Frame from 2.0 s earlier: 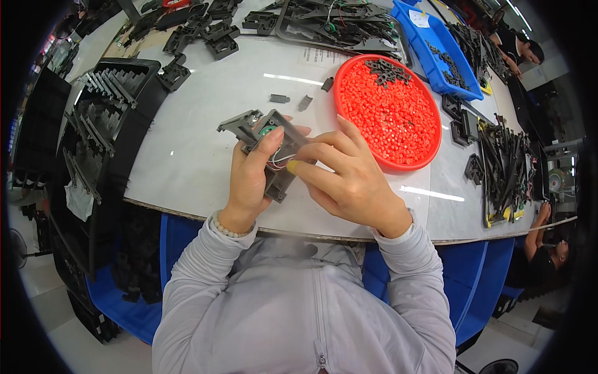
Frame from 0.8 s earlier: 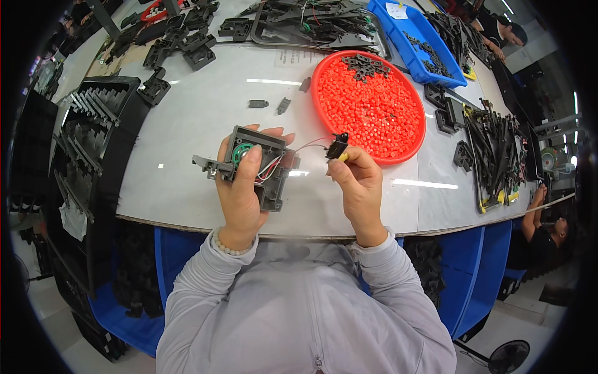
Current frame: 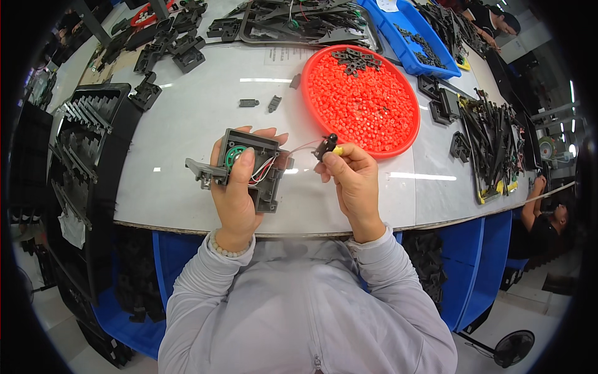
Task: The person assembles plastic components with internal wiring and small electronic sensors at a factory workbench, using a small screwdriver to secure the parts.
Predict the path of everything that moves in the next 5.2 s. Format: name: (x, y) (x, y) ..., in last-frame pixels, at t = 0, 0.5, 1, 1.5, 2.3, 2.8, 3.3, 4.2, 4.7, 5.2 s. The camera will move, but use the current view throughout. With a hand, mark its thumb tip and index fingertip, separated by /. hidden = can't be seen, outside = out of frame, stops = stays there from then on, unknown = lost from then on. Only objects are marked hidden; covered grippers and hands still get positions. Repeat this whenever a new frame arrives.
grey wired housing with green board and long arm: (250, 168) (257, 169) (259, 170) (257, 171) (272, 167) (262, 158) (260, 160) (275, 161) (273, 166) (256, 163)
flat grey housing cover: (460, 147) (460, 147) (460, 147) (460, 147) (460, 147) (460, 147) (451, 145) (425, 161) (357, 170) (291, 177)
left hand: (245, 150)/(250, 127) (253, 151)/(256, 129) (265, 156)/(260, 134) (257, 158)/(257, 132) (265, 152)/(264, 130) (255, 139)/(261, 122) (258, 140)/(263, 125) (267, 143)/(273, 123) (215, 176)/(275, 122) (218, 199)/(279, 128)
right hand: (325, 155)/(324, 152) (295, 192)/(298, 194) (286, 187)/(290, 193) (281, 190)/(275, 174) (300, 175)/(307, 157) (422, 137)/(436, 125) (458, 150)/(462, 146) (425, 163)/(436, 144) (361, 186)/(366, 133) (297, 194)/(284, 143)

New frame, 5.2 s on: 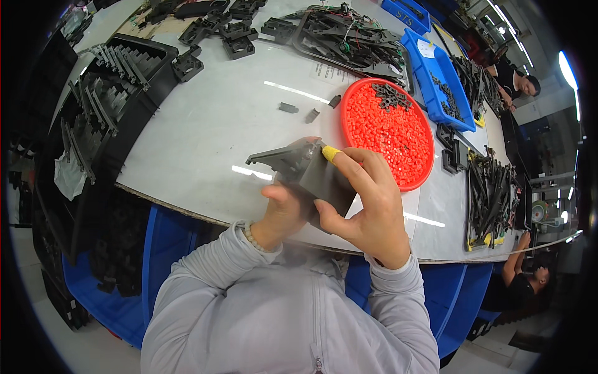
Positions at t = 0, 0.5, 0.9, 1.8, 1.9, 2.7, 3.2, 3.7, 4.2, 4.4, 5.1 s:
grey wired housing with green board and long arm: (295, 166) (298, 168) (292, 160) (295, 169) (297, 169) (288, 164) (304, 170) (168, 171) (59, 140) (70, 135) (72, 143)
flat grey housing cover: (327, 187) (328, 187) (319, 180) (308, 170) (309, 171) (299, 165) (314, 171) (173, 167) (61, 138) (73, 129) hidden
left hand: (257, 190)/(318, 140) (284, 200)/(317, 141) (276, 184)/(321, 144) (240, 150)/(302, 143) (241, 150)/(304, 144) (285, 153)/(299, 124) (297, 173)/(311, 126) (184, 191)/(175, 137) (57, 143)/(53, 133) (70, 132)/(67, 121) (78, 146)/(73, 127)
right hand: (326, 204)/(333, 155) (330, 206)/(333, 157) (319, 205)/(329, 154) (305, 223)/(346, 163) (305, 224)/(346, 164) (305, 212)/(334, 159) (332, 180)/(320, 158) (326, 196)/(329, 158) (333, 179)/(332, 155) (335, 176)/(334, 154) (324, 185)/(324, 161)

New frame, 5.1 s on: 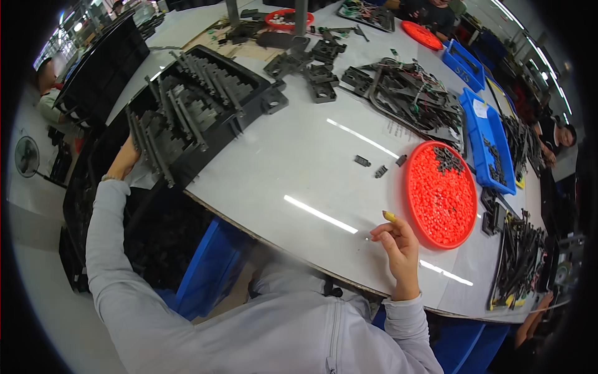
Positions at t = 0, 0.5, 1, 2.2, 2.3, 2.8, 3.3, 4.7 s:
open grey housing with round hole: hidden (353, 80) (353, 80) (364, 93) (371, 106) (396, 159) (426, 226) (445, 237)
open grey housing with round hole: (323, 92) (323, 92) (327, 110) (321, 129) (329, 126) stops
long grey arm with wires and circuit boards: hidden hidden (437, 100) (478, 66) (493, 61) (490, 135) (399, 194) (395, 193)
left hand: (145, 140)/(142, 120) (273, 169)/(286, 143) (324, 130)/(328, 108) (352, 118)/(336, 83) (353, 130)/(339, 94) (371, 187)/(357, 124) (369, 236)/(387, 170) (379, 247)/(393, 179)
right hand: (382, 236)/(386, 215) (455, 184)/(456, 170) (452, 110)/(451, 89) (495, 69)/(496, 66) (498, 70)/(499, 67) (496, 154)/(492, 142) (409, 207)/(407, 198) (402, 205)/(397, 197)

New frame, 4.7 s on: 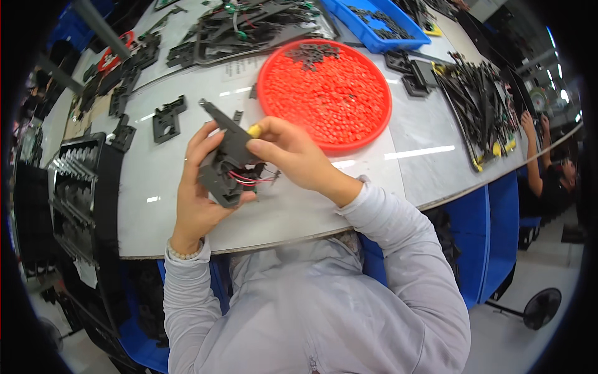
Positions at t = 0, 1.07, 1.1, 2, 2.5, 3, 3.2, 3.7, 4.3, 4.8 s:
open grey housing with round hole: (222, 180) (249, 179) (250, 177) (234, 156) (238, 162) (235, 158) (238, 161) (234, 156) (239, 161) (240, 161)
long grey arm with wires and circuit boards: (235, 138) (248, 164) (249, 162) (225, 114) (234, 119) (230, 116) (234, 120) (229, 115) (236, 120) (237, 120)
left hand: (257, 204)/(216, 130) (271, 195)/(264, 153) (269, 196)/(263, 159) (242, 138)/(245, 126) (245, 142)/(246, 128) (242, 139)/(241, 126) (242, 140)/(247, 130) (238, 136)/(243, 125) (243, 140)/(246, 130) (245, 142)/(246, 132)
right hand: (253, 143)/(248, 138) (266, 168)/(264, 150) (266, 168)/(265, 150) (309, 69)/(317, 61) (323, 102)/(323, 94) (315, 99)/(311, 93) (325, 114)/(321, 107) (328, 72)/(319, 65) (341, 108)/(323, 96) (347, 95)/(327, 84)

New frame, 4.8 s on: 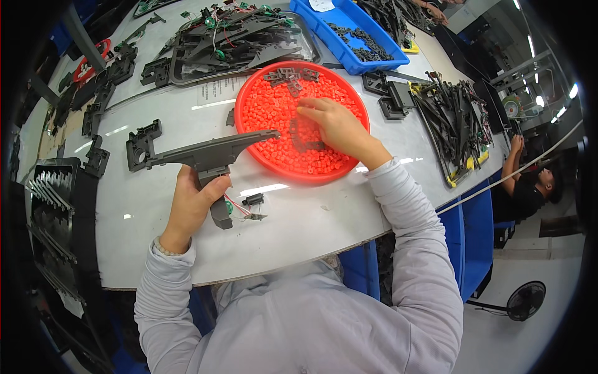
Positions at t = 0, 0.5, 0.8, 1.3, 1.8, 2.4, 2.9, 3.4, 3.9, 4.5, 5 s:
right hand: (323, 119)/(303, 107) (336, 118)/(331, 111) (322, 117)/(318, 108) (322, 113)/(319, 105) (322, 111)/(318, 103) (307, 114)/(303, 105) (314, 116)/(306, 110) (318, 122)/(306, 116) (313, 122)/(307, 117) (311, 124)/(302, 116) (311, 125)/(307, 112)

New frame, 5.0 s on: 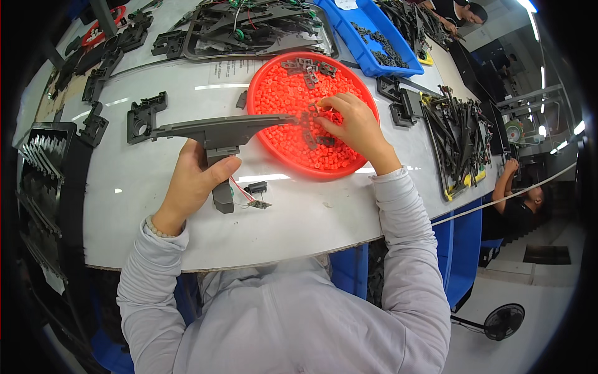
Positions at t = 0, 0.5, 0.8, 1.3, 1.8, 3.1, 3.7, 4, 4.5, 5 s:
open grey housing with round hole: (221, 177) (221, 176) (217, 182) (214, 186) (218, 193) (228, 180) (223, 181) (216, 187) (219, 183) (210, 182)
long grey arm with wires and circuit boards: (222, 129) (221, 128) (217, 134) (200, 131) (208, 141) (227, 181) (224, 180) (211, 164) (217, 175) (199, 156)
small grey slotted clip: (316, 111) (314, 106) (313, 112) (265, 156) (249, 165) hidden hidden (230, 182) (230, 179) (230, 176)
left hand: (234, 161)/(225, 139) (232, 157)/(226, 139) (225, 168)/(229, 142) (195, 174)/(234, 128) (217, 186)/(236, 138) (238, 227)/(245, 127) (232, 232)/(242, 132) (205, 206)/(229, 125) (218, 221)/(228, 128) (192, 207)/(221, 119)
right hand: (323, 120)/(321, 106) (321, 112)/(316, 99) (319, 119)/(309, 102) (287, 163)/(272, 150) (280, 170)/(262, 163) (266, 190)/(257, 185) (258, 198)/(250, 188) (251, 196)/(248, 188) (254, 195)/(249, 183) (248, 193)/(248, 176)

